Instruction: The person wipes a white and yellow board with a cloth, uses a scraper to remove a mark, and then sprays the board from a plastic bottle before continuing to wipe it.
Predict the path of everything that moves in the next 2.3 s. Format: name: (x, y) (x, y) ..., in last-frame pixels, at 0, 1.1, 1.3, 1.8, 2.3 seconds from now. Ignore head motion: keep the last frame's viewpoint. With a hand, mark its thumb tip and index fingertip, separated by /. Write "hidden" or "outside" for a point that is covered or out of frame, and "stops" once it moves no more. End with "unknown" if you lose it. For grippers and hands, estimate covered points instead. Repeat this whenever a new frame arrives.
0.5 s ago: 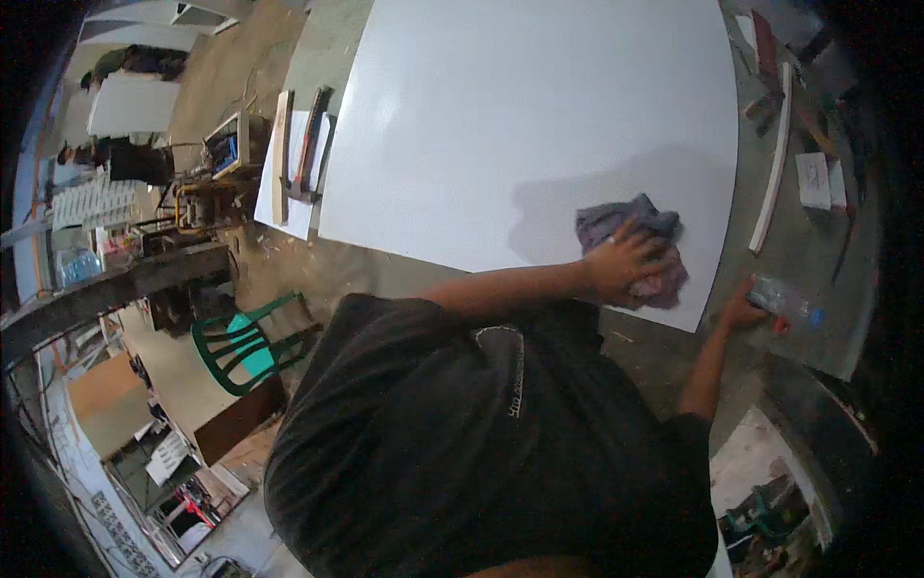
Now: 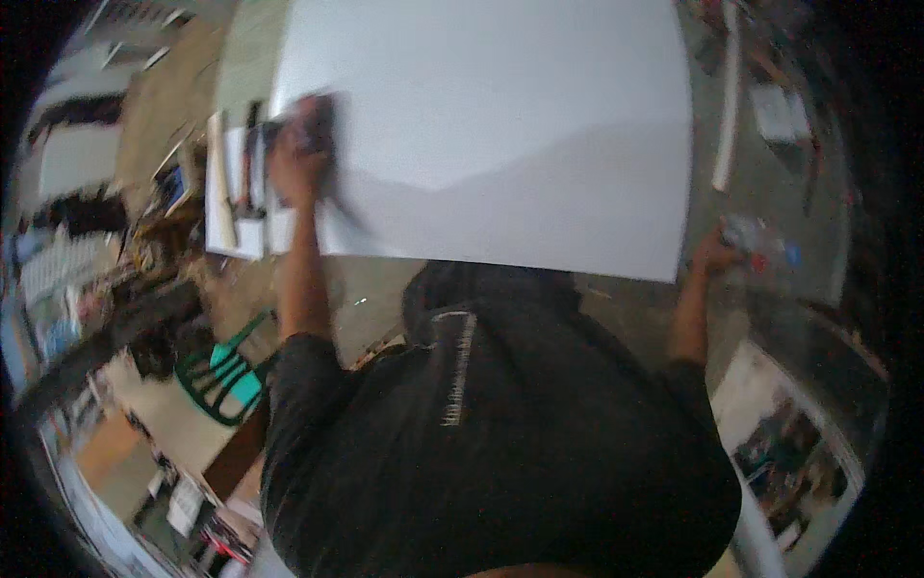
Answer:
gray and pink cloth: (306, 137) (578, 200) (364, 127) (401, 61) (645, 190)
left hand: (322, 152)/(296, 125) (584, 242)/(603, 207) (379, 149)/(357, 119) (430, 68)/(403, 44) (655, 224)/(670, 191)

